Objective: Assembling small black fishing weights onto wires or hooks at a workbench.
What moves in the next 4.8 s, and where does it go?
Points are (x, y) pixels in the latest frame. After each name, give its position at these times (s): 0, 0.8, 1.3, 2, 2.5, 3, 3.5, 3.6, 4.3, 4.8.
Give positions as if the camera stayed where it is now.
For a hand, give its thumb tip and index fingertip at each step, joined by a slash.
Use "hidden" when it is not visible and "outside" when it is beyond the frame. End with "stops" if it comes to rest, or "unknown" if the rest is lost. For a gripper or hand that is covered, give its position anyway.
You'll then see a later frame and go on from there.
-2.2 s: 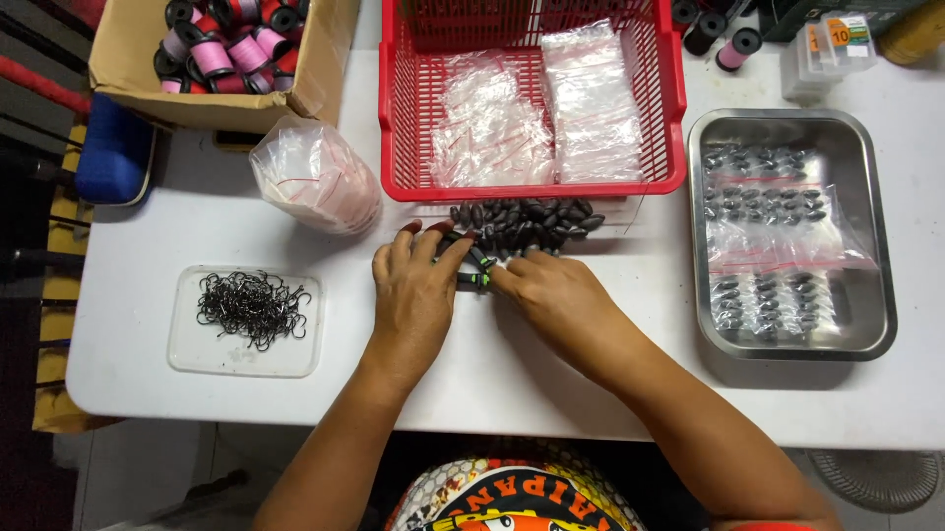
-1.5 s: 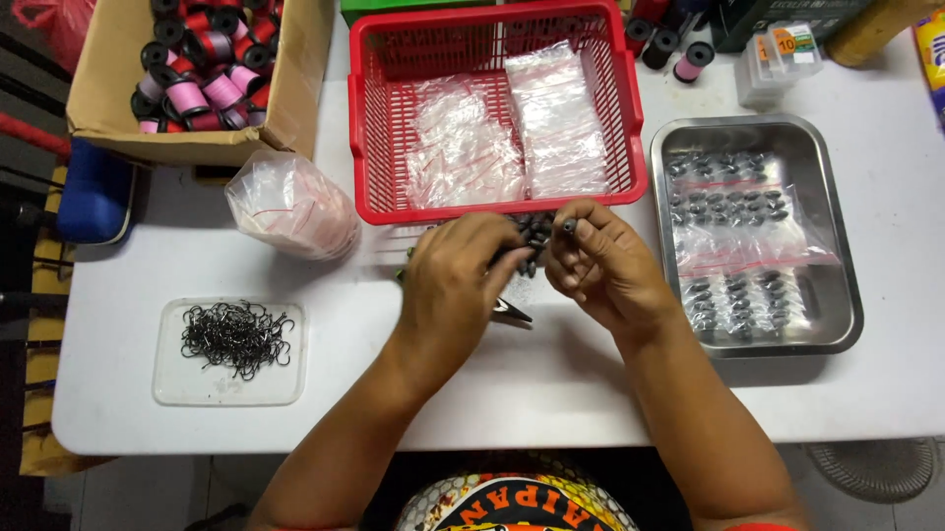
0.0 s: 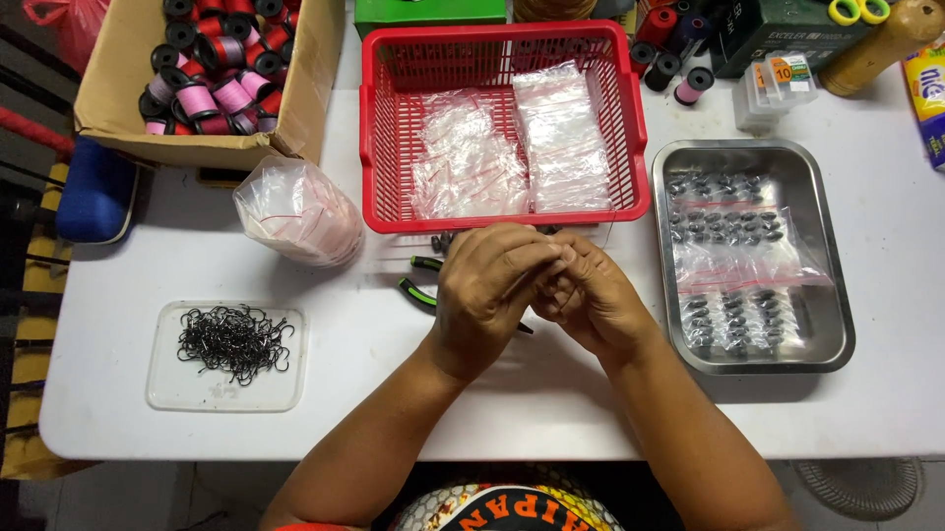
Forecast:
small black oval fishing weight: (563, 261) (498, 313) (537, 279) (610, 215) (611, 221) (606, 222) (595, 229) (595, 228) (593, 228) (573, 253)
left hand: (560, 267)/(562, 248) (465, 263)/(467, 255) (444, 291)/(448, 271) (434, 294)/(440, 272) (611, 261)/(624, 211) (587, 260)/(596, 223) (579, 255)/(590, 222) (577, 256)/(589, 223) (581, 253)/(595, 234) (498, 255)/(493, 254)
right hand: (564, 251)/(542, 251) (506, 313)/(490, 296) (500, 305)/(488, 321) (613, 211)/(609, 200) (616, 220)/(596, 215) (603, 230)/(605, 216) (591, 235)/(592, 214) (591, 235)/(592, 214) (593, 233)/(590, 215) (573, 260)/(577, 229)

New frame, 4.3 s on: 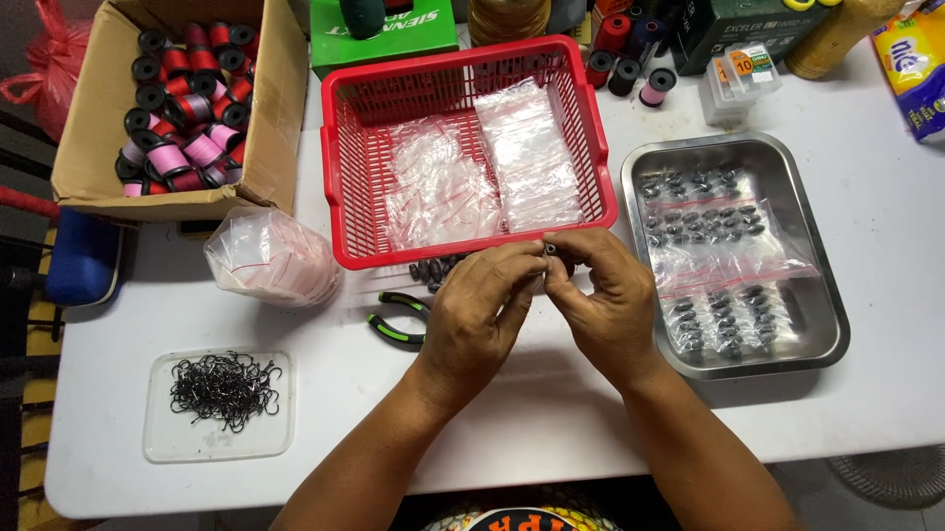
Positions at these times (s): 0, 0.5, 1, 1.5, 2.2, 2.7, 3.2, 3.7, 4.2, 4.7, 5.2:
small black oval fishing weight: (549, 249) (535, 276) hidden hidden hidden hidden hidden hidden (588, 224) (566, 247) (563, 245)
left hand: (538, 276)/(550, 257) (460, 285)/(456, 283) (434, 307)/(435, 299) (437, 307)/(433, 300) (435, 307)/(433, 302) (435, 306)/(432, 302) (437, 306)/(434, 300) (438, 306)/(434, 300) (573, 279)/(562, 227) (552, 283)/(546, 236) (554, 280)/(558, 247)
right hand: (553, 253)/(547, 236) (536, 283)/(536, 251) (461, 346)/(461, 351) (453, 337)/(451, 348) (451, 331)/(446, 343) (442, 335)/(447, 344) (448, 340)/(455, 343) (466, 346)/(471, 344) (597, 231)/(586, 213) (578, 244)/(551, 238) (579, 243)/(553, 240)

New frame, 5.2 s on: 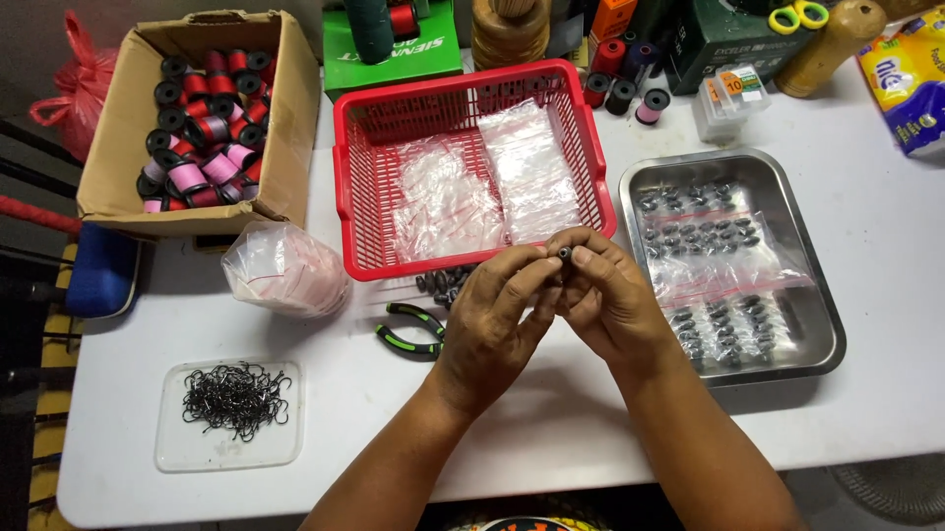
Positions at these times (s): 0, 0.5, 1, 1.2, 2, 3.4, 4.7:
small black oval fishing weight: (564, 254) (569, 255) (573, 258) (574, 259) (540, 277) hidden hidden
left hand: (556, 287)/(559, 254) (559, 292)/(564, 253) (563, 295)/(563, 260) (564, 297)/(564, 260) (543, 281)/(537, 267) (426, 324)/(436, 316) (429, 318)/(432, 312)
right hand: (579, 252)/(554, 250) (583, 245)/(554, 255) (581, 234)/(562, 272) (581, 232)/(564, 276) (553, 256)/(531, 277) (452, 344)/(453, 351) (473, 337)/(476, 331)

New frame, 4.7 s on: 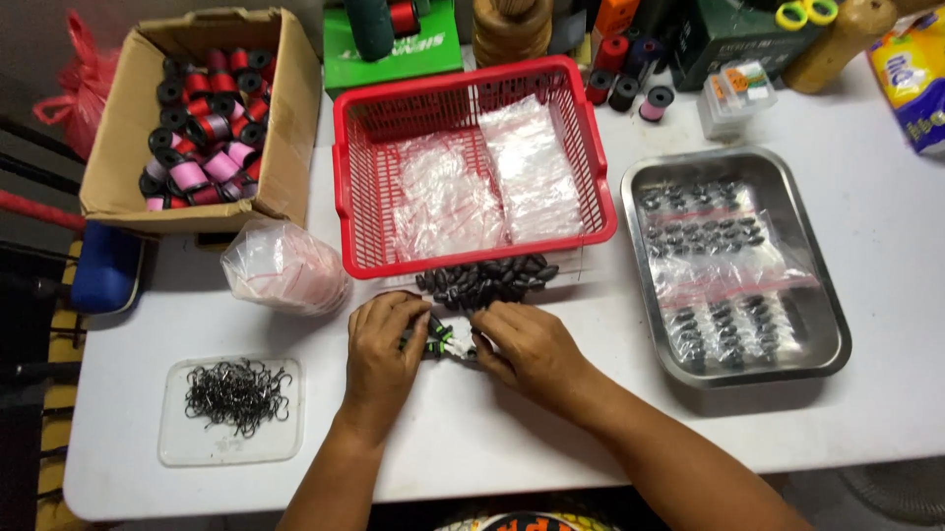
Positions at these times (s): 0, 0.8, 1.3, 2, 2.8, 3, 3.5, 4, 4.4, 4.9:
left hand: (428, 315)/(430, 309) (429, 318)/(431, 310) (427, 318)/(430, 312) (428, 317)/(431, 311) (431, 318)/(426, 316) (433, 319)/(429, 317) (433, 318)/(428, 318) (433, 318)/(428, 318) (462, 322)/(421, 264) (419, 323)/(433, 305)
right hand: (471, 335)/(474, 328) (471, 336)/(474, 331) (470, 337)/(473, 330) (471, 339)/(472, 334) (463, 342)/(461, 350) (463, 346)/(462, 353) (462, 344)/(467, 355) (457, 340)/(455, 351) (664, 217)/(656, 209) (473, 356)/(475, 354)

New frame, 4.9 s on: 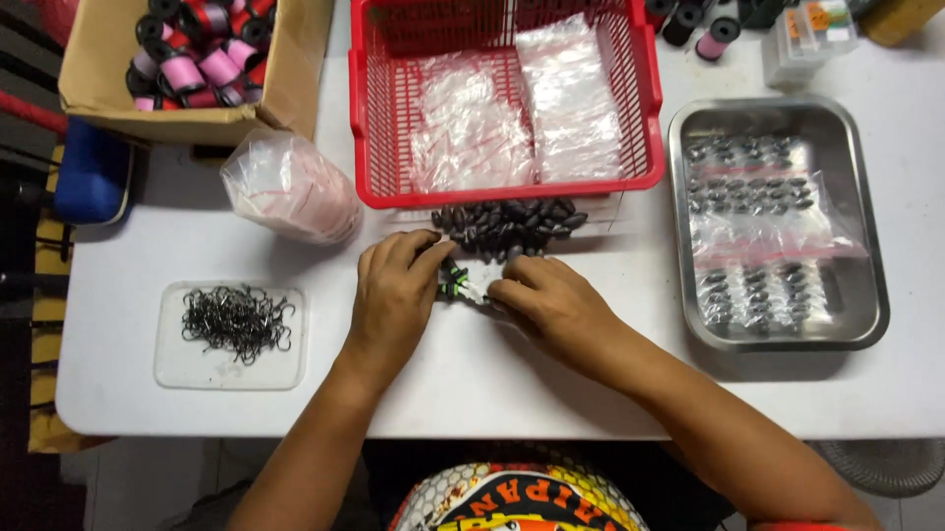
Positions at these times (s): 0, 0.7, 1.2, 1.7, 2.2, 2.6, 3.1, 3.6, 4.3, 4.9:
small black oval fishing weight: hidden hidden (646, 194) (636, 213) (591, 226) (562, 242) (528, 260) (496, 278) hidden hidden
left hand: (436, 262)/(453, 245) (437, 272)/(456, 258) (435, 271)/(456, 258) (611, 253)/(646, 208) (535, 248)/(554, 226) (431, 267)/(446, 252) stops
right hand: (492, 301)/(495, 299) (468, 285)/(472, 290) (659, 197)/(642, 179) (638, 218)/(624, 200) (597, 230)/(590, 210) (480, 294)/(477, 291) (473, 291)/(476, 303) (496, 279)/(485, 267) (482, 295)/(476, 305) (470, 289)/(483, 301)

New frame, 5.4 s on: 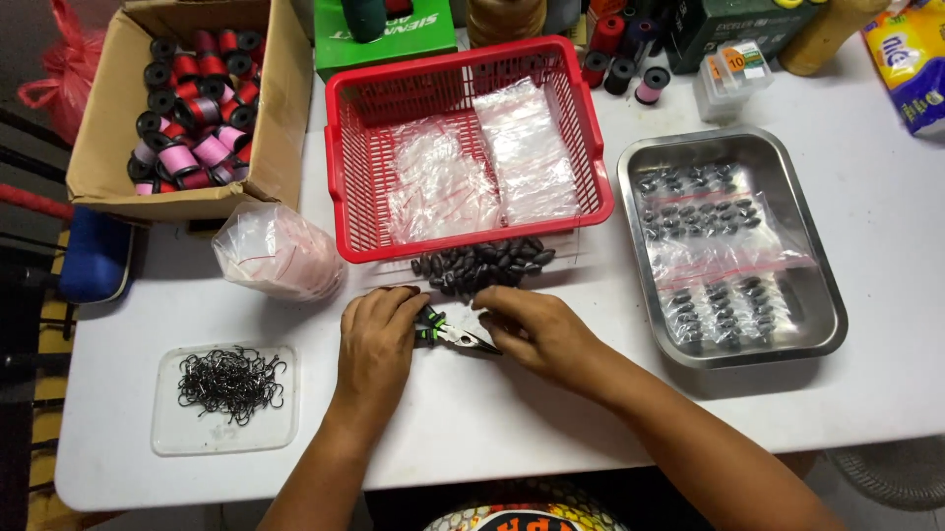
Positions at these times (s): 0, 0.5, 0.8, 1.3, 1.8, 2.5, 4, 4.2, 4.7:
small black oval fishing weight: (486, 317) (544, 240) (544, 242) hidden hidden (662, 185) (479, 312) hidden hidden
left hand: (413, 316)/(427, 299) (416, 313)/(425, 300) (418, 314)/(425, 301) (425, 317)/(425, 299) (425, 317)/(425, 298) (423, 317)/(424, 299) (431, 291)/(428, 281) stops
right hand: (489, 322)/(471, 306) (547, 241)/(544, 231) (547, 244)/(542, 231) (457, 332)/(456, 336) (451, 334)/(460, 342) (674, 194)/(661, 169) (481, 316)/(469, 304) (454, 343)/(445, 336) (451, 335)/(447, 341)

